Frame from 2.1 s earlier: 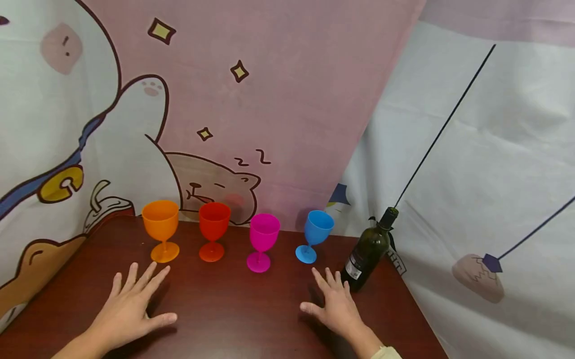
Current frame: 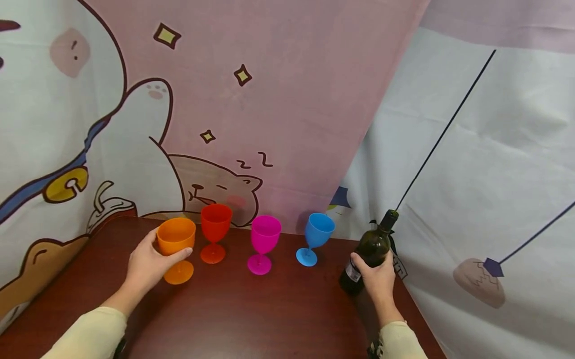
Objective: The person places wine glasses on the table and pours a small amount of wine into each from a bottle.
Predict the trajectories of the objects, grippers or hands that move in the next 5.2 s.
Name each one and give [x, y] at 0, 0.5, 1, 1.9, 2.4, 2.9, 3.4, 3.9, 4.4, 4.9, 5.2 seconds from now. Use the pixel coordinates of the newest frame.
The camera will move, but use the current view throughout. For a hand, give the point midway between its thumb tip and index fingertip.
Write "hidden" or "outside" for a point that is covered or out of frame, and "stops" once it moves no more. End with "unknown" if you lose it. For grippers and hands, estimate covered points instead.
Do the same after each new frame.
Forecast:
orange plastic wine glass: [177, 247] [212, 267] [234, 275] stops
dark green wine bottle: [368, 255] [369, 255] [357, 252] [312, 260] [314, 261] [314, 257] [317, 254] [319, 251] stops
left hand: [183, 239] [220, 258] [242, 265] stops
right hand: [376, 249] [376, 248] [361, 250] [314, 258] [311, 259] [310, 257] [312, 251] stops

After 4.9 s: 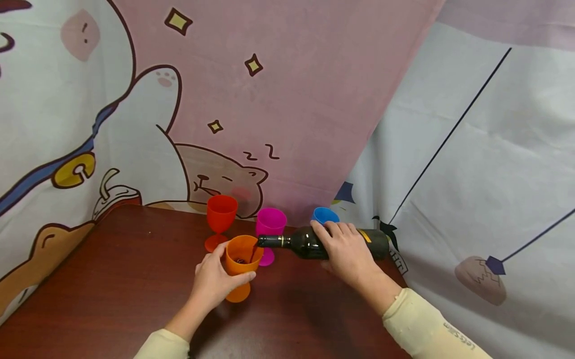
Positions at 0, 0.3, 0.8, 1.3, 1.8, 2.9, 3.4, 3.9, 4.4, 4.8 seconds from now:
orange plastic wine glass: [243, 266] [242, 266] [241, 265] [244, 270] [248, 270] [253, 262] [254, 263] [254, 263] [232, 248] [212, 230]
dark green wine bottle: [327, 243] [327, 244] [326, 244] [307, 255] [328, 253] [360, 258] stops
left hand: [250, 258] [249, 258] [249, 257] [250, 259] [249, 259] [249, 259] [250, 259] [248, 256] [220, 245] [197, 230]
right hand: [321, 242] [321, 242] [321, 244] [306, 256] [330, 249] [366, 250] stops

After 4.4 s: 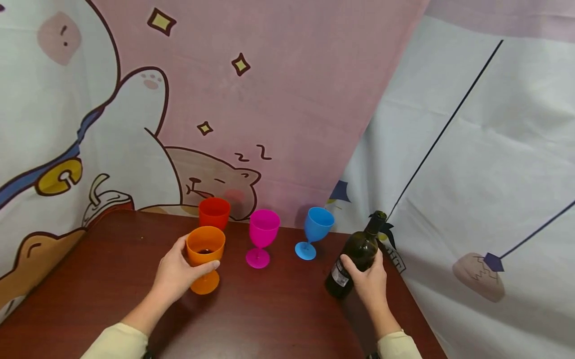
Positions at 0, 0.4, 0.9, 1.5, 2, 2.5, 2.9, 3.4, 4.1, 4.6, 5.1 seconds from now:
orange plastic wine glass: [206, 257] [183, 239] [185, 224] [193, 219] [185, 224] stops
red plastic wine glass: [214, 218] [214, 218] [214, 218] [214, 218] [214, 218] [220, 220] [230, 235] [238, 273] [256, 284] stops
dark green wine bottle: [355, 257] [355, 257] [354, 257] [355, 258] [354, 257] [355, 258] [355, 258] [355, 257] [335, 254] [336, 247] [338, 248]
left hand: [212, 249] [188, 234] [185, 218] [193, 212] [202, 205] [226, 209] [236, 225] [251, 260] [268, 271] stops
right hand: [364, 249] [365, 250] [364, 250] [363, 250] [363, 250] [363, 250] [363, 250] [363, 249] [333, 251] [333, 246] [329, 250]

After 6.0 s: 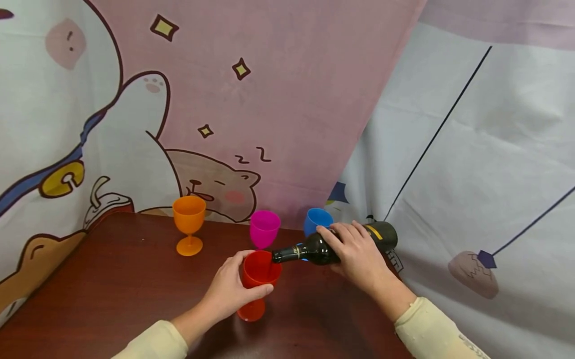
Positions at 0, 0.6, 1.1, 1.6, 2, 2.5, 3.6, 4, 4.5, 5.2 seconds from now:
red plastic wine glass: [259, 282] [259, 282] [259, 281] [258, 282] [260, 282] [261, 283] [255, 280] [238, 270] [225, 245] [226, 228]
dark green wine bottle: [338, 244] [339, 245] [337, 246] [329, 255] [316, 260] [352, 256] [357, 262] stops
left hand: [270, 270] [270, 270] [270, 270] [270, 269] [271, 270] [271, 270] [264, 268] [246, 258] [230, 242] [230, 229]
right hand: [328, 248] [329, 248] [327, 249] [323, 254] [315, 253] [358, 247] [367, 249] stops

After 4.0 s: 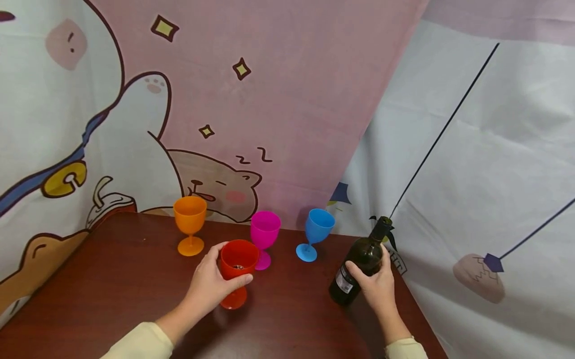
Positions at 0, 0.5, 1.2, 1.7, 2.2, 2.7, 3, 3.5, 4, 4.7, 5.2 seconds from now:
red plastic wine glass: [237, 271] [225, 246] [227, 228] stops
magenta plastic wine glass: [263, 237] [263, 237] [263, 237] [263, 237] [263, 237] [263, 237] [263, 237] [263, 237] [264, 238] [263, 241] [256, 265]
left hand: [246, 259] [230, 242] [231, 230] [232, 228] [231, 232] [234, 256] [250, 255] [263, 242] [267, 235] [269, 232] [265, 256]

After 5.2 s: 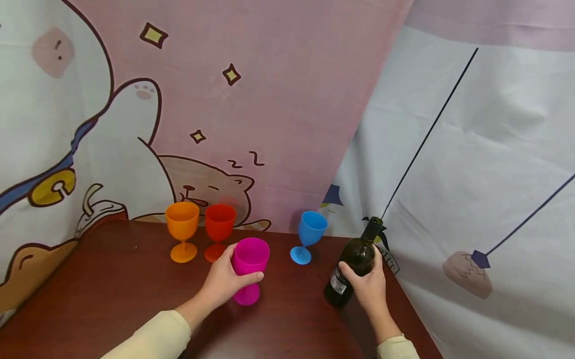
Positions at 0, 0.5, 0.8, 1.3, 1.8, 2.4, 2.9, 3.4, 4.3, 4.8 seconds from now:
magenta plastic wine glass: [250, 268] [248, 286] [249, 289] [250, 292] [251, 292] [250, 293] [250, 293] [250, 293] [251, 292] [255, 283]
dark green wine bottle: [353, 264] [347, 264] [331, 266] [330, 259] [330, 255] [330, 253] [329, 254] [311, 271] [364, 266] [363, 267]
left hand: [259, 260] [258, 278] [259, 281] [261, 284] [261, 284] [262, 285] [262, 285] [261, 285] [261, 284] [265, 274]
right hand: [362, 253] [352, 254] [327, 261] [321, 258] [317, 260] [315, 260] [315, 260] [303, 269] [372, 251] [372, 253]

